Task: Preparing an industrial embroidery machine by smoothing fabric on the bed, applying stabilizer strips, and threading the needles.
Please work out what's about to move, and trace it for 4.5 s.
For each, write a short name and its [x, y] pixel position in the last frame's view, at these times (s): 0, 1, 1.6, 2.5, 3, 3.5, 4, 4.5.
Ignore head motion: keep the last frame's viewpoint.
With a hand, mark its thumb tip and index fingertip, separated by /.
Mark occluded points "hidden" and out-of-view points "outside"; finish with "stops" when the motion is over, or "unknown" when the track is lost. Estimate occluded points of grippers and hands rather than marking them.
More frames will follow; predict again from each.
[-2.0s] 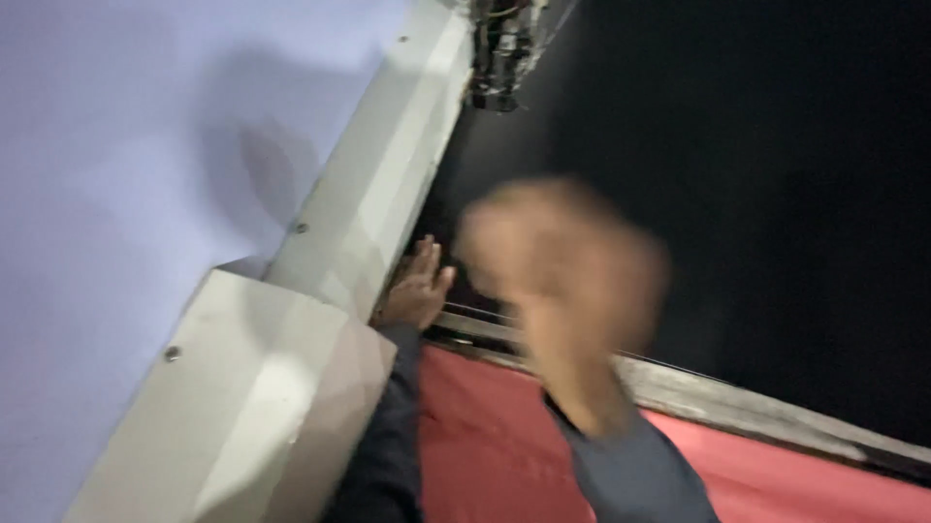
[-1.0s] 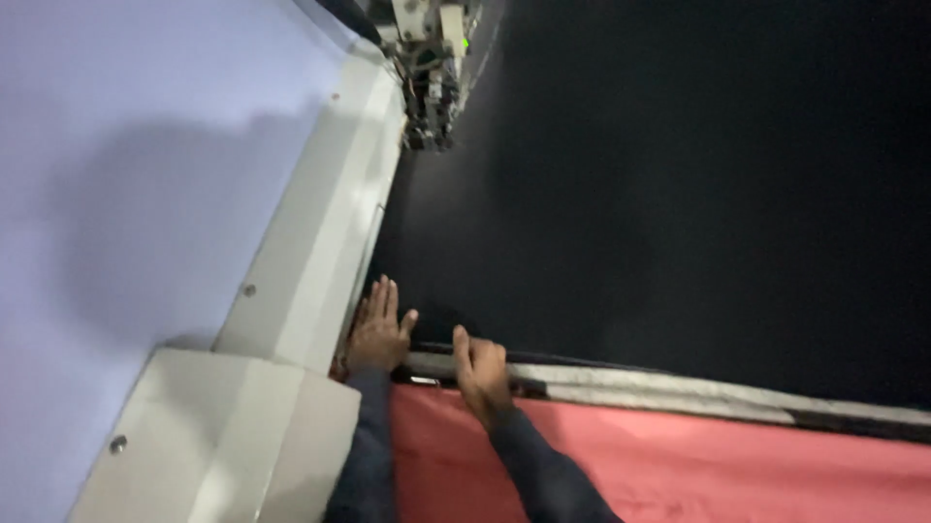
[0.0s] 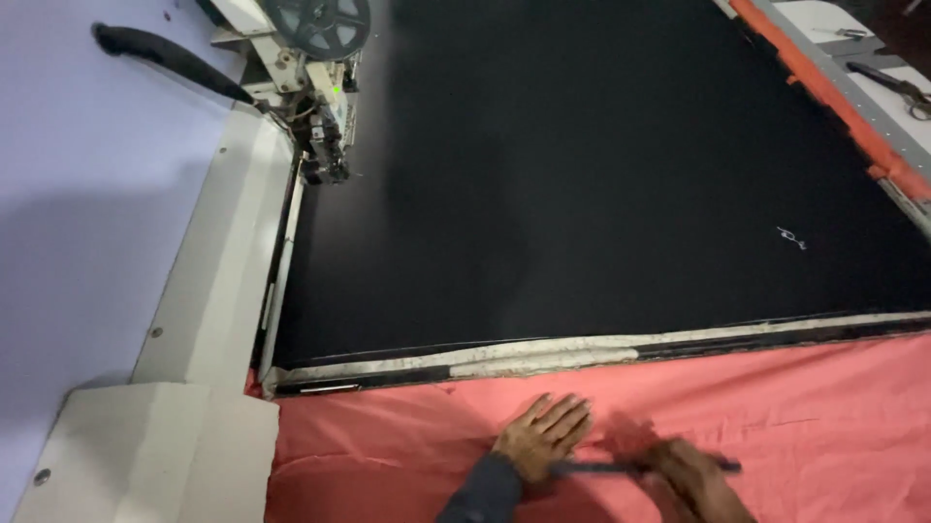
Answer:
long dark metal frame clip: [643, 468] [544, 358] [554, 354] [635, 359] stops
left hand: [574, 447]/[590, 413] [516, 352]/[504, 326] [509, 329]/[475, 290] [494, 317]/[451, 295] [505, 327]/[477, 294] [456, 324]/[426, 301] [552, 325]/[511, 293] [655, 317]/[623, 283]
right hand: [646, 474]/[632, 455] [539, 373]/[533, 368] [524, 345]/[525, 346] [548, 313]/[558, 309] [556, 317]/[577, 285] [560, 318]/[577, 287] [607, 321]/[632, 279] [691, 310]/[708, 271]

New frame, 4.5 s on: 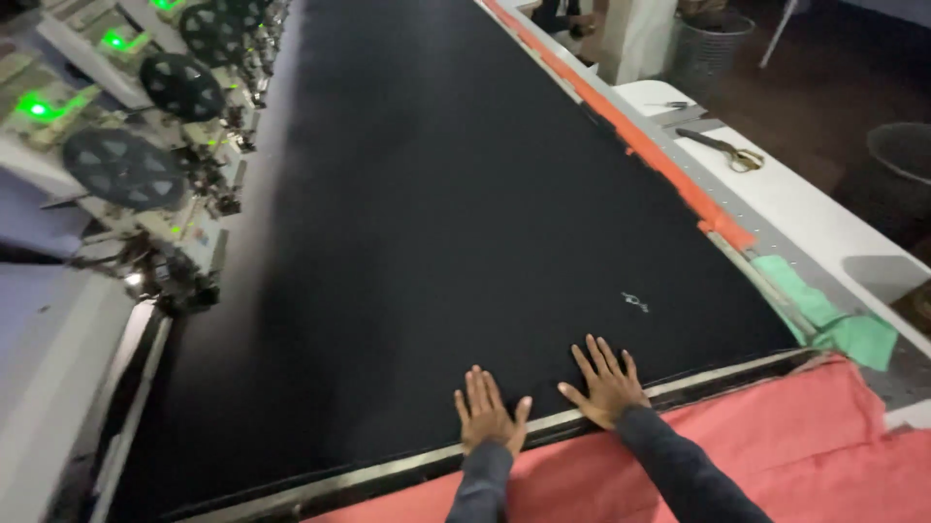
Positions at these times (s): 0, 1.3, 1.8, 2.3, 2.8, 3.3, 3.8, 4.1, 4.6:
left hand: [520, 398]/[478, 369] outside/[551, 497] outside outside outside outside outside outside outside
right hand: [551, 386]/[563, 343] outside/[617, 498] outside outside outside outside outside outside outside

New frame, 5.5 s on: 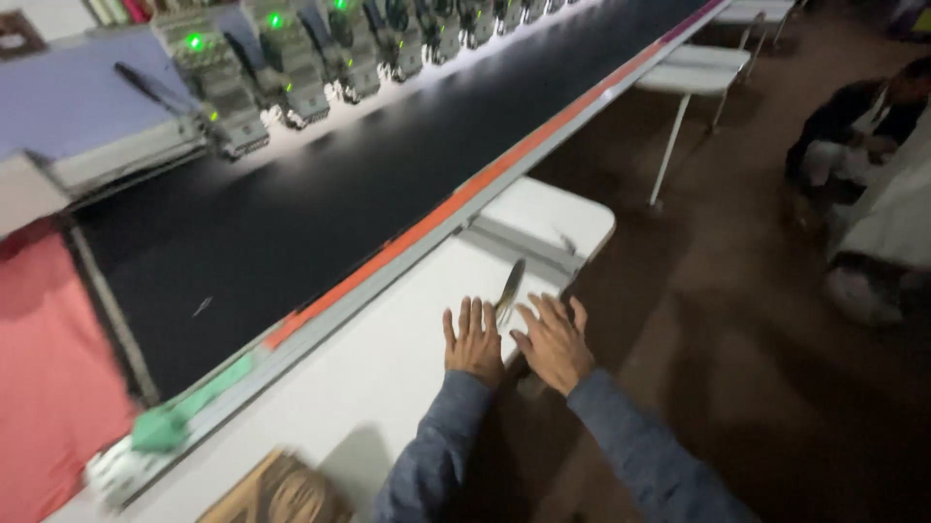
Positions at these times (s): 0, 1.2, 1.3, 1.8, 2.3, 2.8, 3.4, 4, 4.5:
left hand: [499, 337]/[488, 302] [515, 175]/[507, 160] [506, 167]/[497, 153] [483, 133]/[474, 121] [463, 105]/[453, 97] [438, 106]/[430, 104] [410, 100]/[400, 92] [419, 102]/[420, 102] [410, 100]/[411, 98]
right hand: [513, 327]/[517, 304] [528, 163]/[526, 155] [519, 157]/[518, 149] [492, 119]/[492, 116] [472, 100]/[469, 97] [451, 100]/[448, 99] [422, 103]/[418, 98] [396, 90]/[402, 90] [394, 97]/[392, 95]

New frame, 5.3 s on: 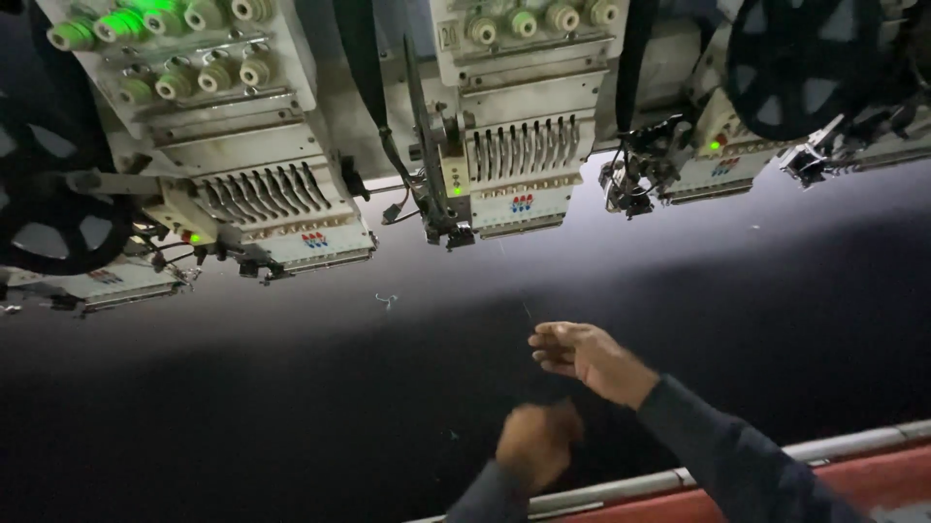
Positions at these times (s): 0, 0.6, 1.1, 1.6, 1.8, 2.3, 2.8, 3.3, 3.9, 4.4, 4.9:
left hand: [558, 434]/[565, 434] [509, 379]/[531, 373] [556, 447]/[567, 445] [511, 423]/[525, 416] [438, 338]/[420, 328] [451, 328]/[452, 331] [492, 379]/[496, 384] [551, 426]/[559, 426] outside outside outside
right hand: [556, 333]/[540, 333] [585, 407]/[572, 408] [506, 229]/[509, 227] [512, 236]/[502, 231] [528, 256]/[525, 256] [537, 287]/[540, 285] [553, 304]/[551, 306] [559, 432]/[547, 442] outside outside outside

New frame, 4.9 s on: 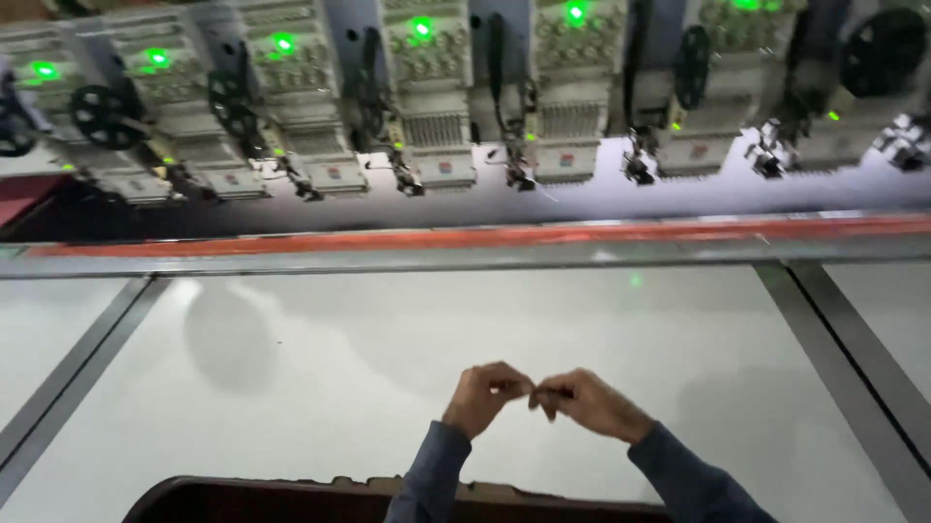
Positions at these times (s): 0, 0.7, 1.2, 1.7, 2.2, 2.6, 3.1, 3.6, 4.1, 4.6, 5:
left hand: [526, 384]/[531, 384] [357, 440]/[363, 435] [287, 398]/[283, 399] [250, 352]/[251, 351] [202, 285]/[206, 288] [154, 246]/[158, 244] [109, 205]/[114, 203] [118, 192]/[124, 186] [117, 213]/[100, 203] [150, 241]/[164, 243] [182, 208]/[187, 215]
right hand: [534, 393]/[531, 407] [376, 408]/[367, 401] [272, 370]/[275, 373] [246, 327]/[250, 330] [206, 281]/[208, 279] [181, 237]/[182, 239] [153, 206]/[168, 216] [147, 204]/[154, 203] [155, 212]/[161, 217] [190, 214]/[200, 223] [222, 220]/[229, 230]

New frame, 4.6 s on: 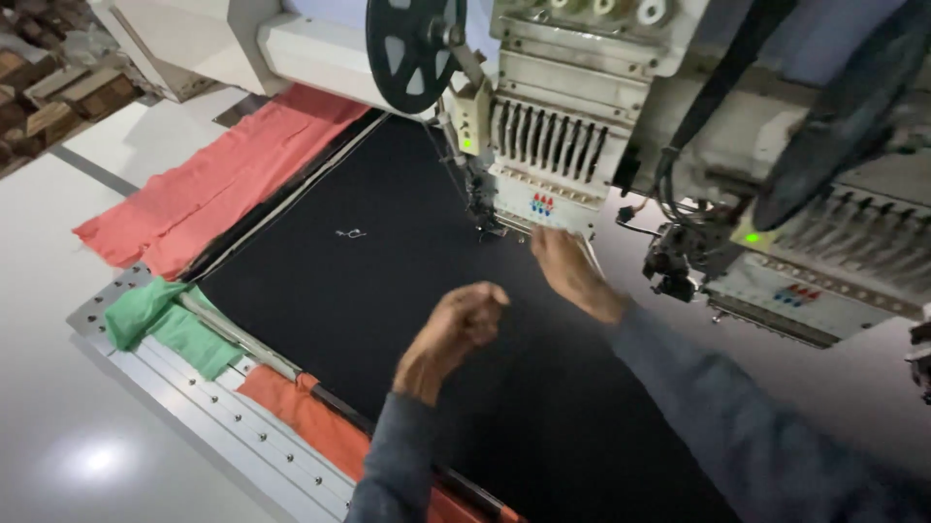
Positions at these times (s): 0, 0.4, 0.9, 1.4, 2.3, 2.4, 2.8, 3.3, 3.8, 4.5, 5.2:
left hand: [497, 293]/[515, 303] [560, 246]/[564, 264] [619, 241]/[623, 234] [606, 286]/[607, 271] [812, 325]/[805, 322] [817, 327]/[806, 332] outside outside outside outside outside
right hand: [535, 237]/[538, 253] [619, 294]/[608, 304] [644, 291]/[650, 278] [642, 295]/[640, 282] [849, 383]/[853, 379] [867, 373]/[864, 380] outside outside outside outside outside

